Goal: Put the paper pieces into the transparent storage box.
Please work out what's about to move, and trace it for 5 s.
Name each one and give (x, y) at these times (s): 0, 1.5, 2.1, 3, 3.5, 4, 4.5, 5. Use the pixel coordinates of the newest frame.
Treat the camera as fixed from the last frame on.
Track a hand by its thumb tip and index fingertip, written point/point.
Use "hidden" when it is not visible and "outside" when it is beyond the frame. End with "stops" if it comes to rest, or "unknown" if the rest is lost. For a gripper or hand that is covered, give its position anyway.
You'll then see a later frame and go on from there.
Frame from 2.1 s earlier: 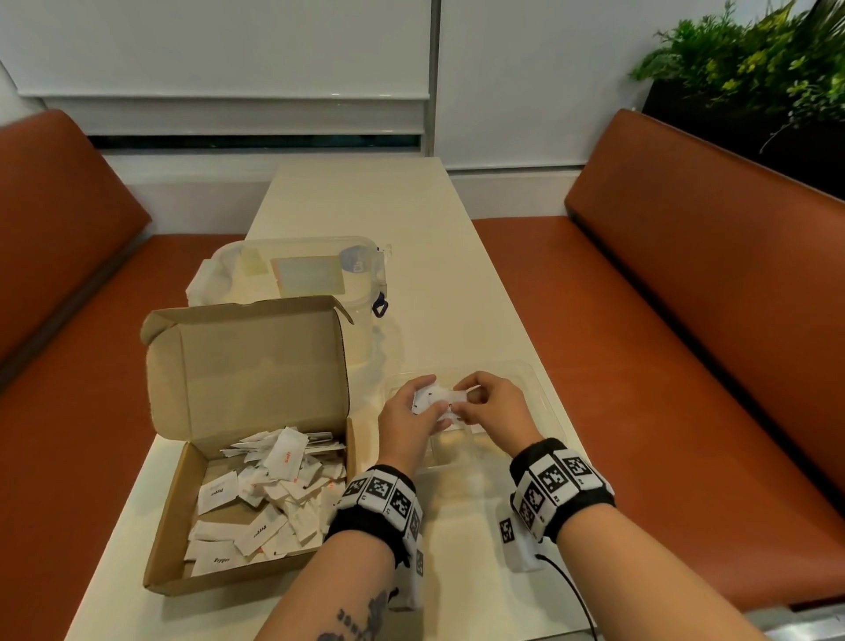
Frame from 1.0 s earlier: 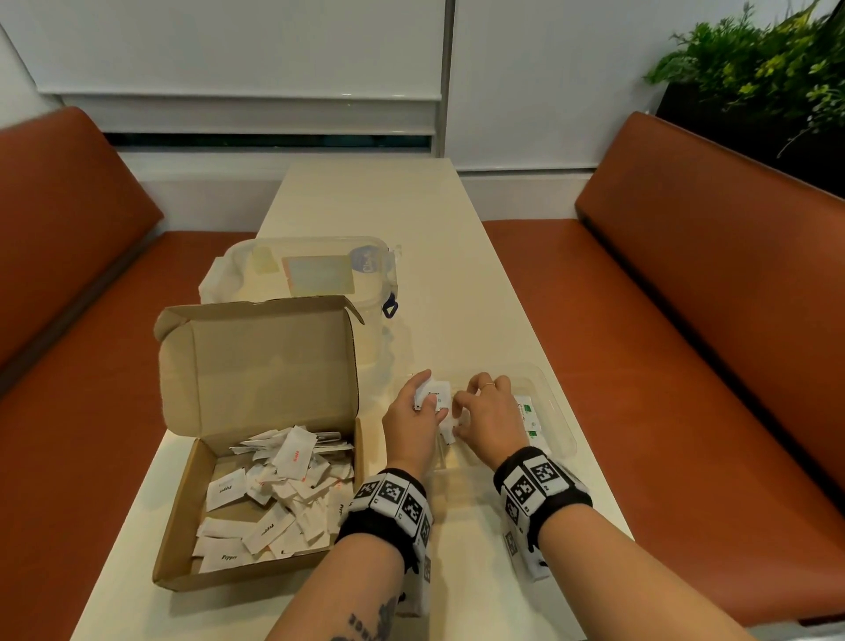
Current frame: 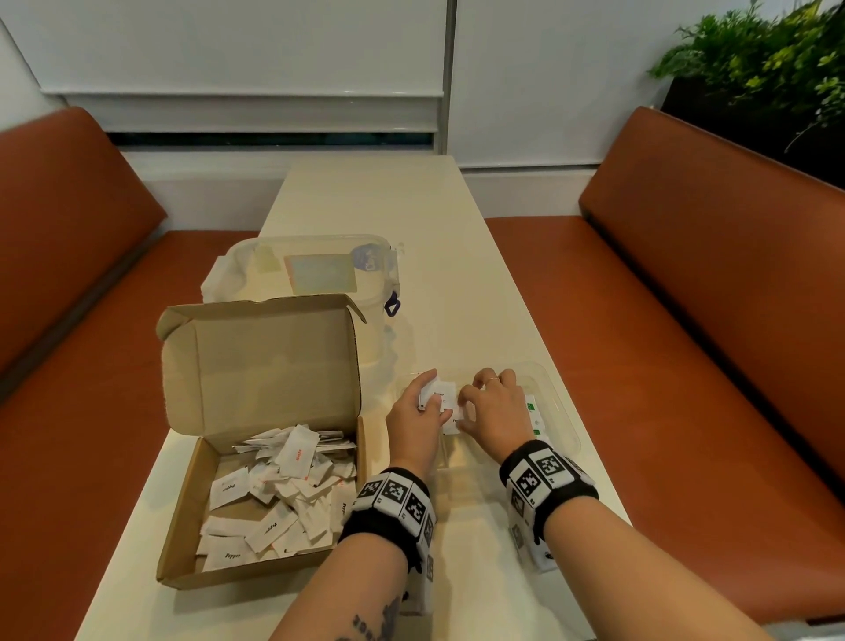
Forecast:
white paper piece: (438, 395) (427, 389) (459, 392) (458, 416) stops
bunch of white paper pieces: hidden hidden hidden hidden hidden hidden (299, 445) (327, 438)
left hand: (434, 398)/(435, 369) (424, 395)/(416, 360) (437, 389)/(436, 378) (393, 426)/(390, 375) (396, 425)/(391, 373) (335, 389)/(342, 406) (313, 455)/(272, 428) (298, 442)/(307, 438)
right hand: (456, 410)/(458, 396) (460, 417)/(457, 409) (469, 388)/(469, 387) (501, 415)/(501, 414) (500, 417)/(499, 417) (354, 419)/(358, 426) (314, 475)/(306, 462) (314, 477)/(305, 458)

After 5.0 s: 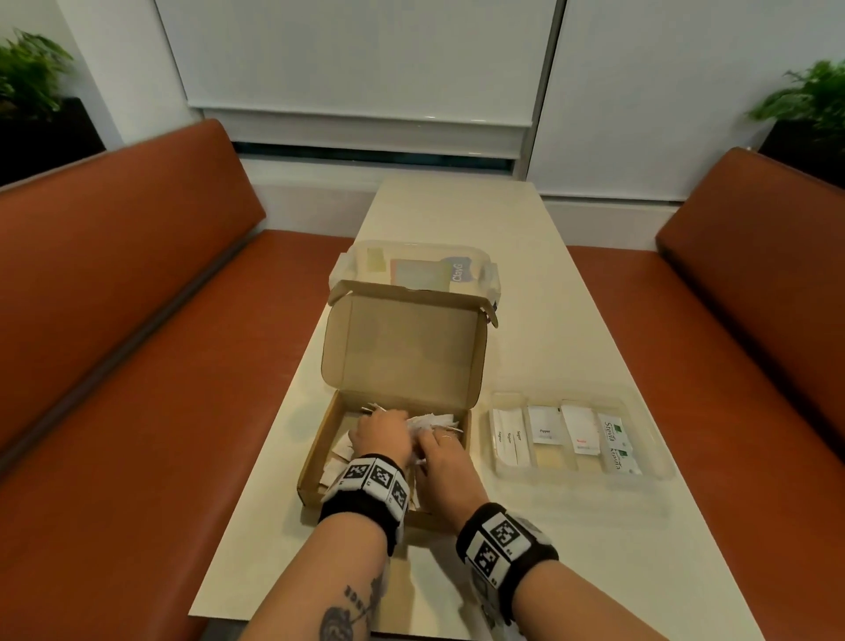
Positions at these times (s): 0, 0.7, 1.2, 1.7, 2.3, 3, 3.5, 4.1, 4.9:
bunch of white paper pieces: (426, 424) (422, 379) (424, 388) (437, 396) (418, 389) (414, 392) (428, 392) (520, 390) (503, 382)
white paper piece: hidden hidden hidden hidden hidden hidden hidden (544, 372) (541, 426)
left hand: (400, 424)/(404, 423) (415, 394)/(413, 387) (422, 407)/(426, 403) (372, 408)/(385, 384) (413, 364)/(435, 375) (424, 387)/(426, 381) (443, 385)/(446, 383) (544, 388)/(539, 376) (518, 374)/(502, 371)
right hand: (417, 455)/(408, 438) (430, 382)/(460, 368) (429, 384)/(418, 383) (438, 391)/(432, 390) (421, 380)/(416, 374) (434, 372)/(430, 369) (451, 371)/(457, 373) (553, 369)/(559, 374) (550, 424)/(543, 416)

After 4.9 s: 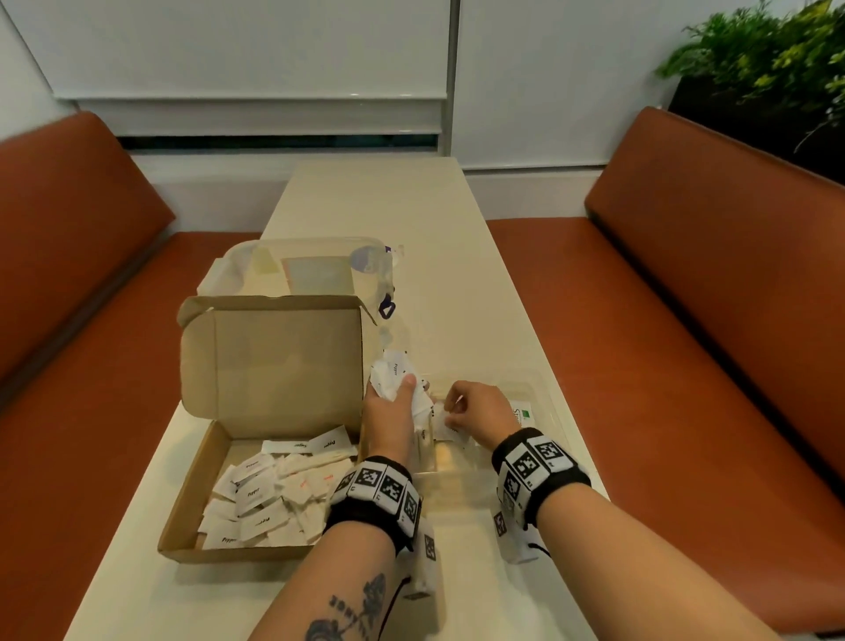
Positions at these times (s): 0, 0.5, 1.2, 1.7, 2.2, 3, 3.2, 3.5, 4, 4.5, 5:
bunch of white paper pieces: (399, 383) (401, 382) (405, 383) (406, 382) (413, 399) (420, 398) (416, 396) (398, 389) stops
white paper piece: hidden hidden hidden hidden hidden (439, 387) (439, 393) (449, 398) (446, 438) stops
left hand: (412, 373)/(398, 371) (411, 374)/(396, 368) (414, 377)/(404, 368) (411, 378)/(407, 371) (410, 390)/(420, 384) (428, 398)/(423, 386) (420, 393)/(418, 383) (397, 377)/(393, 373) (398, 381)/(392, 375) (398, 382)/(394, 375) (400, 384)/(397, 379)
right hand: (453, 420)/(445, 412) (445, 420)/(436, 408) (446, 428)/(440, 418) (427, 393)/(433, 388) (422, 410)/(417, 382) (440, 385)/(438, 378) (437, 395)/(452, 403) (454, 387)/(452, 392) (445, 425)/(445, 422) (448, 433)/(439, 422) (450, 422)/(441, 416)

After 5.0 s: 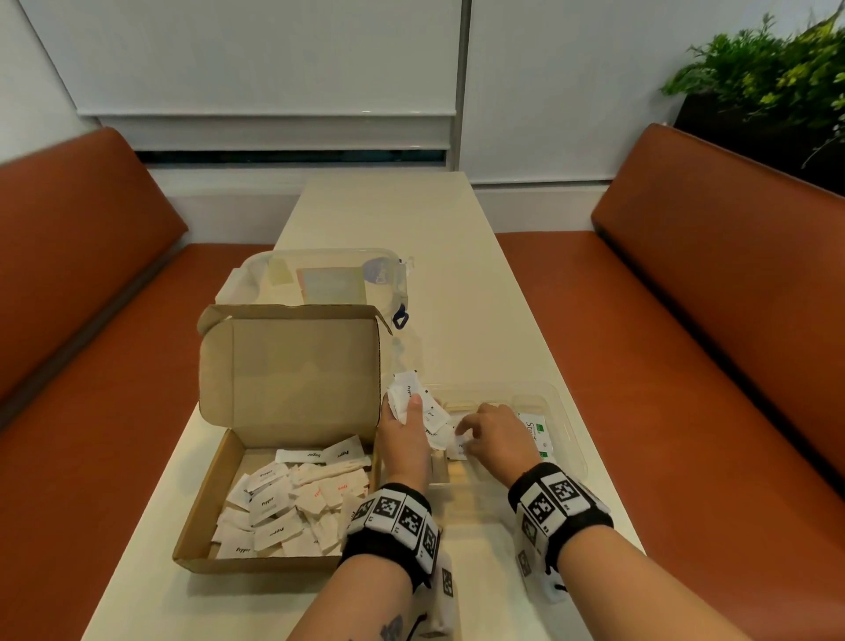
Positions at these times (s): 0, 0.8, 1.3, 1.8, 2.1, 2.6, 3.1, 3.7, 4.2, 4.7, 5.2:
white paper piece: hidden (439, 386) (448, 387) (471, 379) (463, 435) (459, 442) (461, 445) (460, 446) (461, 450) hidden hidden
white paper piece: hidden hidden hidden hidden hidden hidden hidden hidden hidden (448, 407) (465, 422)
left hand: (415, 394)/(411, 389) (432, 392)/(427, 385) (430, 394)/(424, 387) (431, 397)/(418, 387) (420, 394)/(406, 386) (423, 395)/(410, 386) (421, 395)/(407, 386) (423, 397)/(412, 388) (421, 395)/(410, 388) (426, 398)/(410, 387) (417, 396)/(398, 388)
right hand: (463, 433)/(454, 426) (442, 386)/(449, 392) (449, 388)/(456, 392) (471, 387)/(476, 388) (467, 428)/(464, 435) (467, 427)/(454, 430) (458, 440)/(454, 427) (454, 449)/(456, 434) (456, 411)/(456, 413) (450, 403)/(458, 407) (475, 411)/(470, 418)

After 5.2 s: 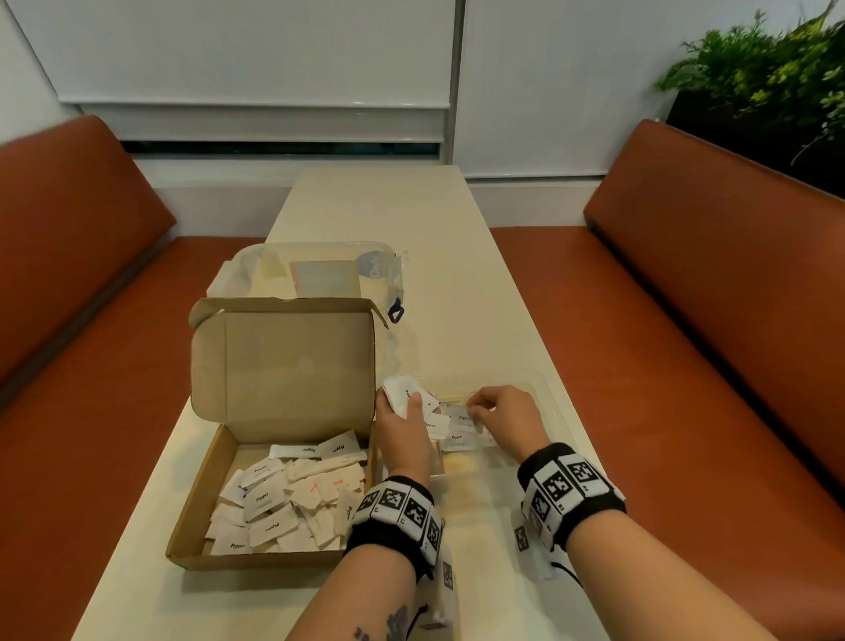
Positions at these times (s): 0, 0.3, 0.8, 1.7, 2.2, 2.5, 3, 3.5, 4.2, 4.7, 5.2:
white paper piece: (461, 416) (453, 434) (452, 438) hidden hidden hidden hidden hidden hidden hidden hidden
white paper piece: hidden hidden hidden (430, 390) (459, 388) (455, 441) (456, 446) (456, 446) (458, 443) (455, 446) hidden
left hand: (413, 391)/(393, 382) (413, 391)/(393, 382) (414, 392)/(401, 382) (438, 388)/(424, 382) (419, 386)/(412, 379) (410, 384)/(402, 379) (412, 387)/(404, 379) (414, 386)/(398, 379) (415, 387)/(404, 383) (418, 387)/(408, 381) (416, 385)/(417, 389)
right hand: (472, 405)/(466, 412) (456, 423)/(456, 422) (453, 440)/(454, 428) (440, 381)/(450, 397) (464, 379)/(465, 383) (452, 426)/(449, 430) (449, 431)/(453, 426) (461, 441)/(453, 429) (456, 443)/(450, 435) (455, 418)/(451, 415) (452, 389)/(456, 391)

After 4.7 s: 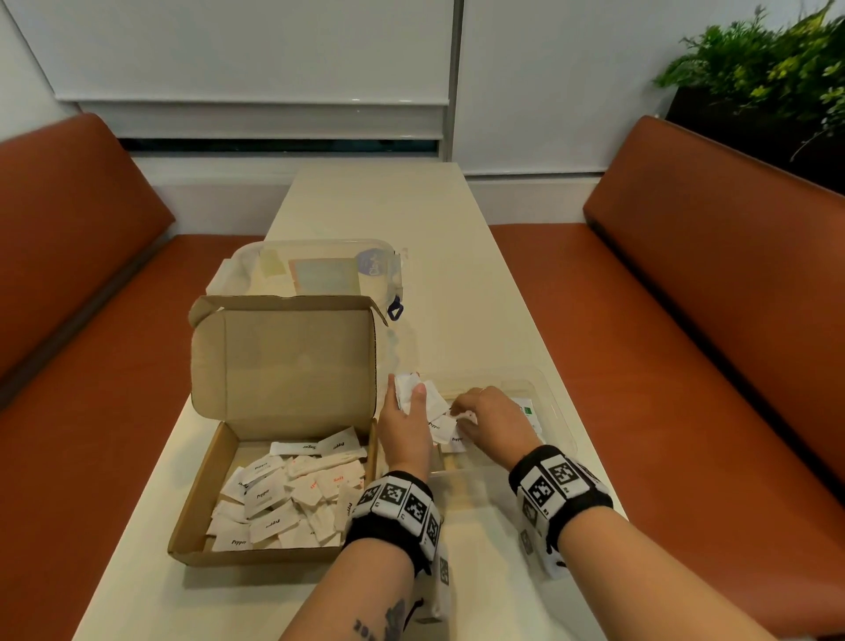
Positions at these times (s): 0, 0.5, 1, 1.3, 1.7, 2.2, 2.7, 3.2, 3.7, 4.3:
bunch of white paper pieces: (424, 403) (422, 402) (416, 398) (411, 396) (412, 396) (412, 397) (408, 394) (422, 397) (411, 391) (409, 392)
white paper piece: hidden (445, 393) (458, 397) (451, 436) (450, 437) (450, 436) (452, 440) hidden hidden hidden
white paper piece: hidden hidden hidden hidden hidden hidden hidden (444, 411) (458, 399) (453, 430)
left hand: (417, 384)/(407, 378) (415, 382)/(417, 386) (407, 377)/(407, 376) (401, 376)/(401, 375) (403, 377)/(404, 375) (402, 376)/(402, 375) (400, 375)/(398, 371) (426, 398)/(423, 383) (406, 387)/(401, 373) (401, 385)/(401, 372)
right hand: (454, 415)/(451, 412) (451, 386)/(455, 388) (468, 387)/(465, 386) (459, 425)/(454, 426) (458, 427)/(452, 420) (453, 440)/(448, 429) (440, 391)/(446, 411) (442, 403)/(448, 405) (463, 383)/(465, 390) (452, 429)/(459, 425)

